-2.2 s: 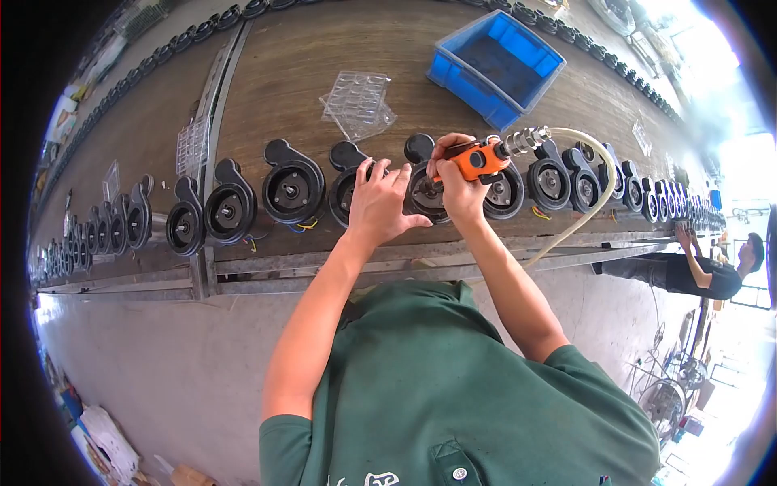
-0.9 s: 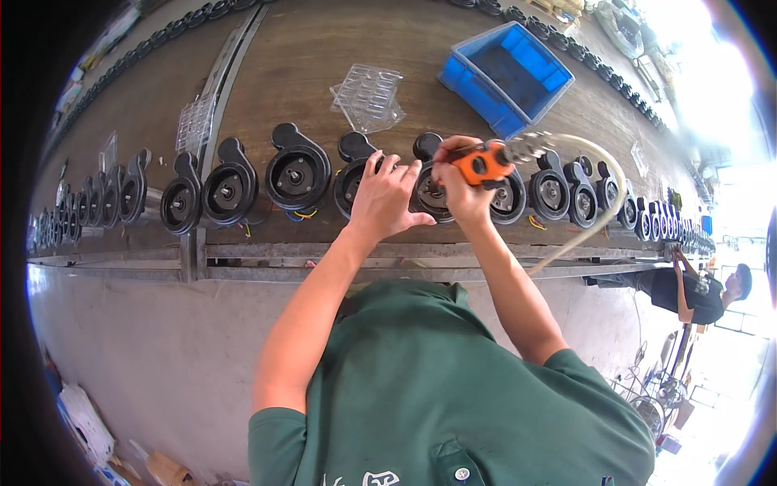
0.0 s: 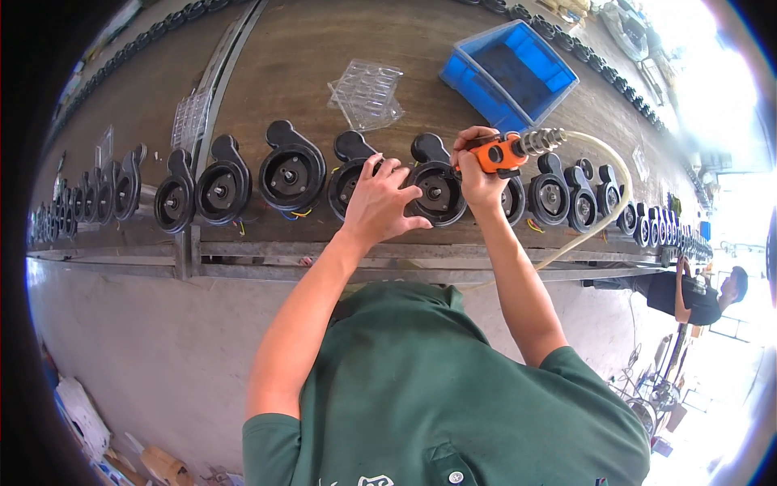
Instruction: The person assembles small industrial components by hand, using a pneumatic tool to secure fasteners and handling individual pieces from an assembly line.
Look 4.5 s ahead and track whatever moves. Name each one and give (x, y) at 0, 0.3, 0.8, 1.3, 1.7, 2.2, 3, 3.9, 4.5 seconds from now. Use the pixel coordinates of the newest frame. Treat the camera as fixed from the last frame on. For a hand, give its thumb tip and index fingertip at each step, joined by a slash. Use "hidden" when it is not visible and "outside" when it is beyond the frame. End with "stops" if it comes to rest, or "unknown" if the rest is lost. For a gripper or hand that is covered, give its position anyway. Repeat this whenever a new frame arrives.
orange pneumatic screwdriver with air hose: (500, 153) (500, 151) (521, 177) (518, 192) (508, 201) (539, 225) (601, 223) (556, 183) (561, 166)
left hand: (426, 225)/(414, 195) (425, 228)/(416, 196) (426, 226)/(415, 194) (426, 225)/(416, 193) (426, 228)/(417, 195) (426, 223)/(414, 191) (479, 206)/(484, 177) (480, 213)/(471, 188) (479, 212)/(470, 190)
right hand: (459, 152)/(463, 139) (457, 151)/(461, 139) (477, 170)/(482, 150) (478, 184)/(481, 167) (468, 195)/(474, 183) (493, 197)/(501, 185) (575, 211)/(584, 197) (528, 178)/(534, 165) (530, 162)/(536, 150)

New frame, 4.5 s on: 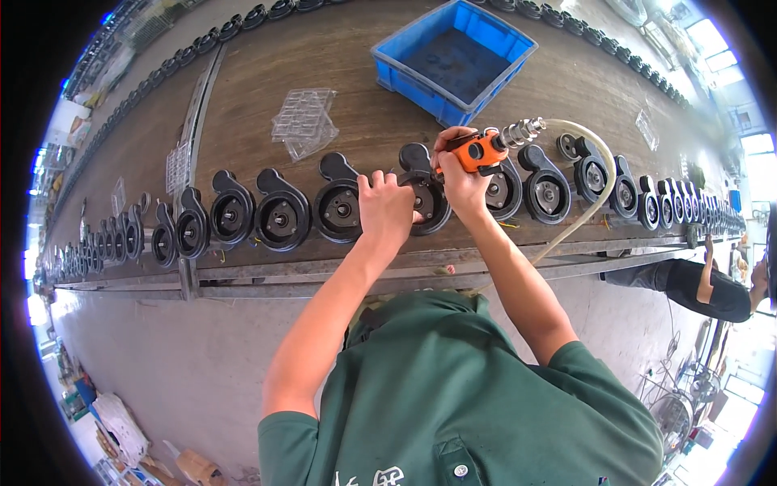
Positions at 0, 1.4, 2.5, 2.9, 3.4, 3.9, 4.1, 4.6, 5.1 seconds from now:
orange pneumatic screwdriver with air hose: (480, 151) (453, 135) (475, 174) (482, 182) (452, 154) (437, 162) (422, 167) (481, 145) (477, 143)
left hand: (415, 218)/(402, 197) (414, 212)/(403, 193) (412, 208)/(401, 196) (421, 217)/(406, 173) (420, 234)/(387, 181) stops
right hand: (438, 155)/(442, 140) (418, 148)/(418, 139) (437, 182)/(438, 169) (439, 188)/(439, 171) (413, 166)/(409, 147) (399, 177)/(401, 163) (382, 183)/(386, 170) (444, 151)/(445, 135) (440, 153)/(439, 140)

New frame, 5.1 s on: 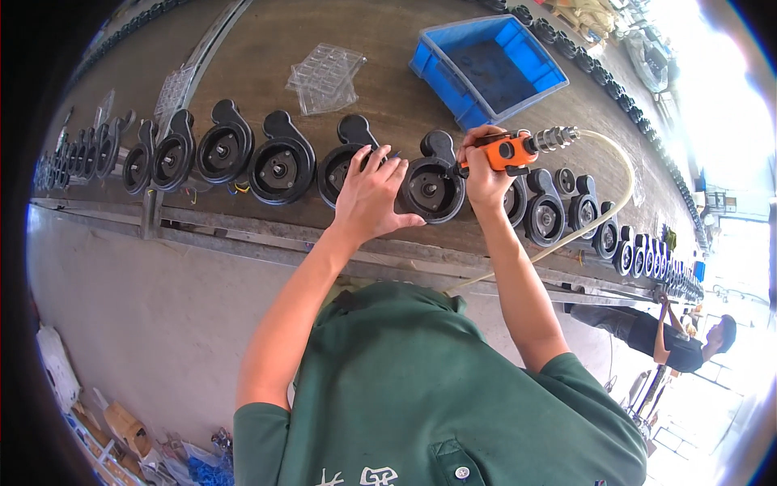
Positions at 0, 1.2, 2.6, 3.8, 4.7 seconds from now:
orange pneumatic screwdriver with air hose: (509, 151) (480, 153) (508, 196) (600, 253) (562, 197)
right hand: (470, 148)/(474, 135) (434, 154)/(436, 136) (464, 187)/(470, 170) (574, 235)/(587, 221) (534, 186)/(541, 175)

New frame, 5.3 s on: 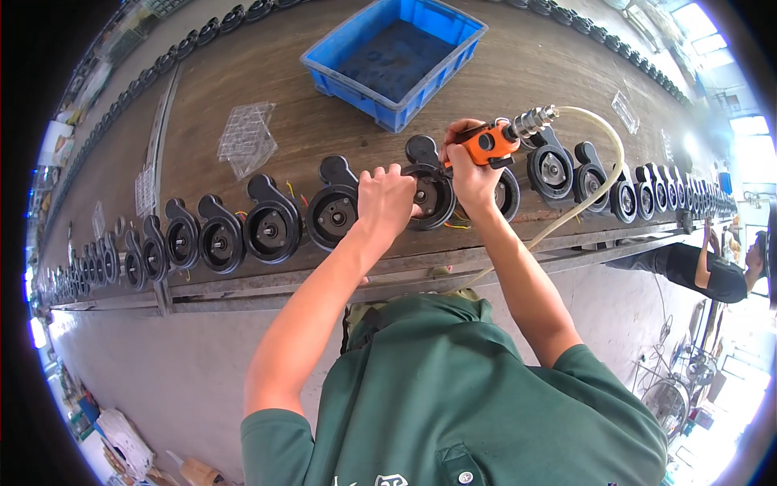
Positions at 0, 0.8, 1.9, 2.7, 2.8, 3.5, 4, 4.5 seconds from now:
orange pneumatic screwdriver with air hose: (489, 142) (460, 138) (484, 171) (501, 176) (502, 173) (489, 173) (474, 188) (497, 144)
right hand: (448, 144)/(452, 130) (429, 148)/(426, 131) (441, 180)/(444, 163) (452, 181)/(450, 161) (455, 178)/(454, 158) (447, 181)/(445, 164) (433, 194)/(432, 180) (456, 148)/(458, 134)

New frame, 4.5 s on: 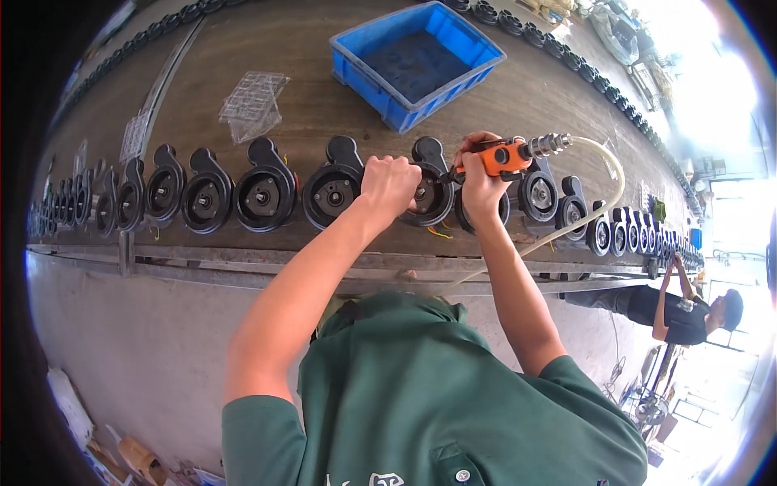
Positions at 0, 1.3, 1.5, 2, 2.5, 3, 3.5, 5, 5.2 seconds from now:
orange pneumatic screwdriver with air hose: (504, 157) (484, 149) (472, 153) (471, 138) (466, 140) (429, 156) (465, 158) (544, 235) (578, 254)
left hand: (407, 205)/(406, 185) (412, 225)/(412, 160) (400, 231)/(392, 164) (407, 235)/(390, 166) (407, 235)/(390, 165) (410, 230)/(382, 186) (414, 226)/(388, 167) (422, 227)/(400, 163) (444, 213)/(446, 178)
right hand: (466, 153)/(470, 140) (445, 152)/(445, 138) (440, 153)/(440, 141) (430, 143)/(434, 130) (424, 148)/(427, 135) (400, 164)/(398, 157) (418, 163)/(419, 144) (499, 212)/(515, 193) (543, 231)/(561, 217)

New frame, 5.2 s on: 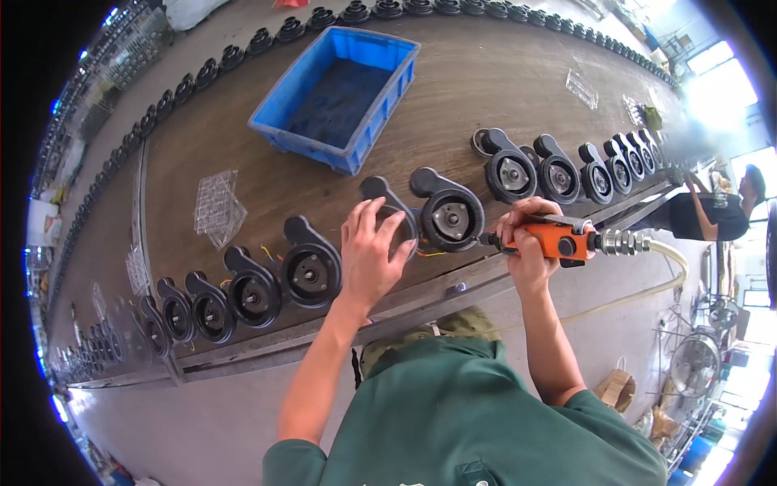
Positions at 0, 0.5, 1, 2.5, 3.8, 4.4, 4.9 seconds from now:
orange pneumatic screwdriver with air hose: (559, 241) (569, 204) (531, 181) (495, 149) (505, 165) (510, 172) (501, 190)
left hand: (412, 245)/(399, 211) (436, 241)/(434, 207) (440, 236)/(425, 206) (437, 233)/(422, 223) (442, 232)/(424, 220) stops
right hand: (511, 230)/(523, 208) (532, 206)/(536, 187) (493, 188)/(496, 168) (463, 159)/(464, 148) (467, 183)/(467, 169) (475, 189)/(473, 174) (466, 205)/(464, 196)

